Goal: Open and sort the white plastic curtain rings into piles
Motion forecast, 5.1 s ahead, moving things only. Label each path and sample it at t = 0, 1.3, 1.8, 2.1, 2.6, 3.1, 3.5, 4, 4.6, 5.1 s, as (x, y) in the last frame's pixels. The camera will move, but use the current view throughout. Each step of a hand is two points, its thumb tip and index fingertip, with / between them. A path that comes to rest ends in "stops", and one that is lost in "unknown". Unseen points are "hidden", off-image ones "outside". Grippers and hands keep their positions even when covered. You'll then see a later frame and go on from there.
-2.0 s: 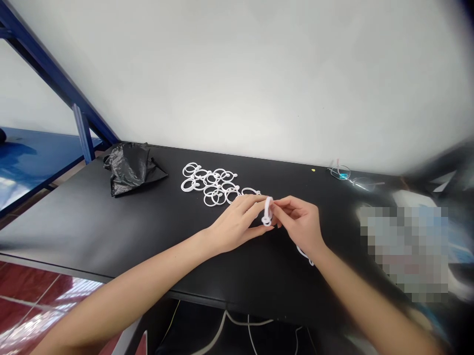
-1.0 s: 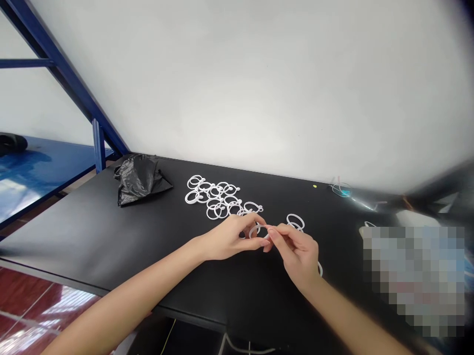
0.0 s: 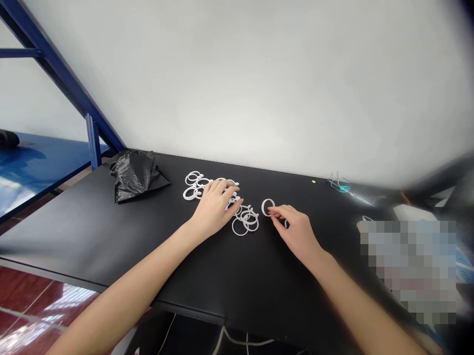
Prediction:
white plastic curtain ring: (268, 207) (256, 242) hidden hidden hidden hidden hidden hidden hidden hidden
white plastic curtain ring: (294, 217) (294, 217) (294, 217) (292, 215) (288, 205) (260, 219) (258, 225) (252, 216) hidden hidden
white plastic curtain ring: (291, 227) (291, 227) (291, 227) (291, 227) (291, 227) (291, 227) (291, 227) (291, 227) (281, 221) (259, 229)
left hand: (241, 200)/(241, 191) (256, 246)/(258, 242) (249, 205)/(246, 209) (247, 206)/(244, 200) (266, 229)/(268, 207) (261, 225)/(273, 199) (266, 231)/(263, 228) (264, 225)/(261, 212) (253, 210)/(251, 194) (272, 243)/(272, 218)
right hand: (275, 214)/(266, 212) (263, 251)/(254, 249) (286, 208)/(281, 206) (294, 210)/(291, 208) (289, 201)/(292, 197) (269, 226)/(267, 214) (267, 228)/(262, 228) (279, 214)/(274, 214) (285, 215)/(282, 209) (259, 224)/(257, 229)

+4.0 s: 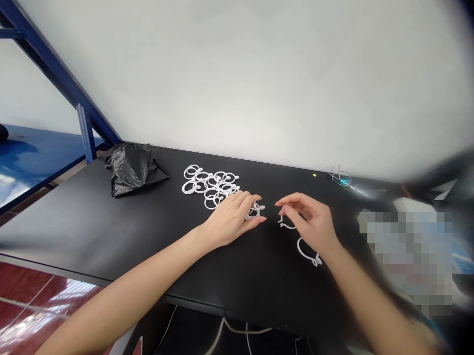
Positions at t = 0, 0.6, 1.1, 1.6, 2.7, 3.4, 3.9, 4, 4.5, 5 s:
white plastic curtain ring: (288, 221) (282, 215) (260, 223) (262, 219) (252, 207) hidden hidden hidden hidden hidden
white plastic curtain ring: (308, 249) (308, 249) (308, 249) (308, 249) (308, 249) (306, 249) (269, 223) (268, 223) (262, 215) (262, 216)
left hand: (266, 218)/(262, 206) (253, 204)/(252, 188) (274, 237)/(274, 211) (270, 225)/(266, 216) (261, 212)/(254, 198) (254, 207)/(251, 200) (277, 240)/(277, 209) (276, 238)/(278, 211) (271, 227)/(269, 207) (270, 228)/(270, 210)
right hand: (281, 207)/(275, 208) (286, 208)/(283, 203) (260, 218)/(258, 222) (268, 222)/(266, 218) (291, 234)/(294, 229) (299, 243)/(304, 243) (263, 216)/(267, 221) (261, 218)/(267, 224) (276, 222)/(271, 216) (276, 220)/(271, 220)

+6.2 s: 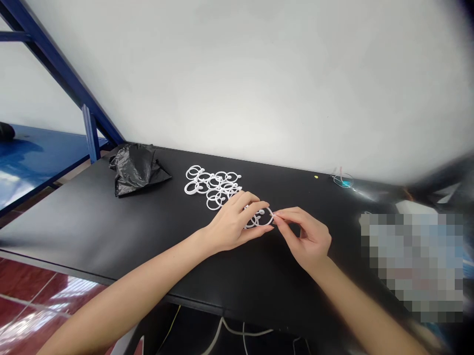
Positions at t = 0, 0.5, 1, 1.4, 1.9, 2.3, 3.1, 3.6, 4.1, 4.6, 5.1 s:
white plastic curtain ring: (264, 216) (253, 209) (253, 209) hidden hidden hidden hidden hidden hidden hidden hidden
pile of white curtain rings: (218, 189) (218, 189) (229, 196) (228, 192) (237, 195) (266, 210) (260, 218) stops
bunch of white curtain rings: hidden hidden hidden hidden hidden hidden hidden (227, 221) (226, 206) (220, 220) (218, 215)
left hand: (272, 228)/(270, 206) (248, 199)/(248, 191) (217, 172)/(213, 164) (228, 186)/(229, 168) (242, 196)/(244, 181) (271, 209)/(271, 194) (242, 235)/(249, 197) (222, 221)/(232, 218) (223, 200)/(233, 204) (222, 212)/(231, 213) (212, 206)/(225, 211)
right hand: (278, 220)/(275, 220) (281, 215)/(277, 210) (256, 220)/(263, 197) (227, 222)/(233, 174) (235, 215)/(237, 179) (262, 228)/(265, 191) (265, 229)/(262, 203) (271, 221)/(266, 205) (274, 220)/(269, 208) stops

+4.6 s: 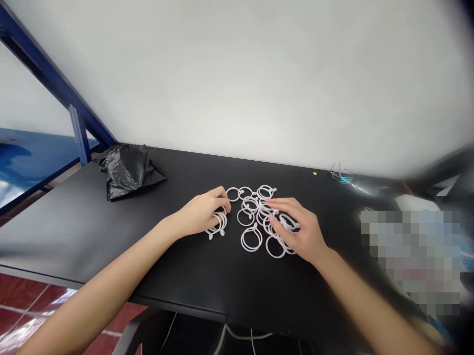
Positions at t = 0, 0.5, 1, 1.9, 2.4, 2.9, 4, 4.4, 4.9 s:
bunch of white curtain rings: (217, 222) (215, 217) (222, 217) (244, 235) (240, 239) (240, 237) (242, 241) (243, 244) (246, 246)
left hand: (219, 213)/(228, 214) (209, 207)/(222, 212) (220, 205)/(229, 207) (253, 228)/(257, 225) (254, 231)/(269, 212) (262, 226)/(275, 220) (263, 227)/(277, 217) (266, 232)/(277, 222) (265, 248)/(278, 221)
right hand: (272, 219)/(268, 210) (273, 218)/(268, 210) (273, 217)/(268, 211) (257, 242)/(257, 226) (263, 238)/(259, 234) (246, 260)/(247, 246) (241, 264)/(248, 257) (239, 261)/(245, 259) (231, 278)/(239, 264)

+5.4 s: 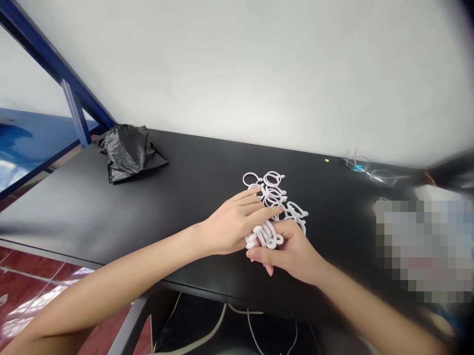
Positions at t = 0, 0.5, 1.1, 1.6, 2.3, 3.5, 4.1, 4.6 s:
bunch of white curtain rings: (264, 236) (263, 238) (262, 240) (257, 240) (252, 249) (271, 237) (271, 233) (276, 230)
left hand: (274, 237)/(286, 215) (271, 249)/(287, 227) (268, 240)/(272, 239) (263, 223)/(253, 231) (267, 241)/(244, 242) (264, 228)/(246, 235) (263, 222)/(259, 224) (259, 221)/(247, 232)
right hand: (246, 256)/(258, 264) (271, 277)/(242, 259) (259, 225)/(244, 263) (253, 239)/(237, 268) (260, 263)/(246, 288) (259, 244)/(258, 269) (261, 232)/(251, 253) (262, 238)/(252, 255)

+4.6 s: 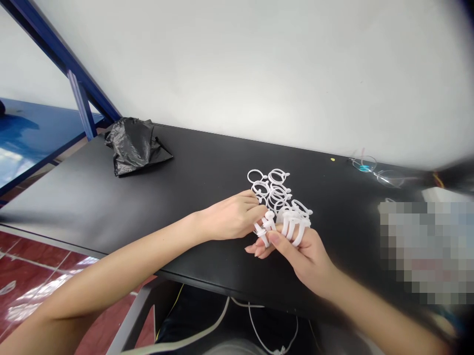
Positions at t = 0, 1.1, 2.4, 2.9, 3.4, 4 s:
bunch of white curtain rings: (282, 227) (280, 221) (296, 210) (284, 215) (282, 217) (293, 217)
left hand: (265, 218)/(252, 228) (267, 214)/(255, 220) (263, 207)/(264, 210) (269, 211)/(279, 208) (269, 210)/(285, 213) (269, 210)/(277, 196)
right hand: (268, 235)/(257, 251) (270, 223)/(256, 245) (272, 223)/(273, 236) (256, 252)/(258, 231) (252, 241)/(254, 235) (259, 239)/(263, 235)

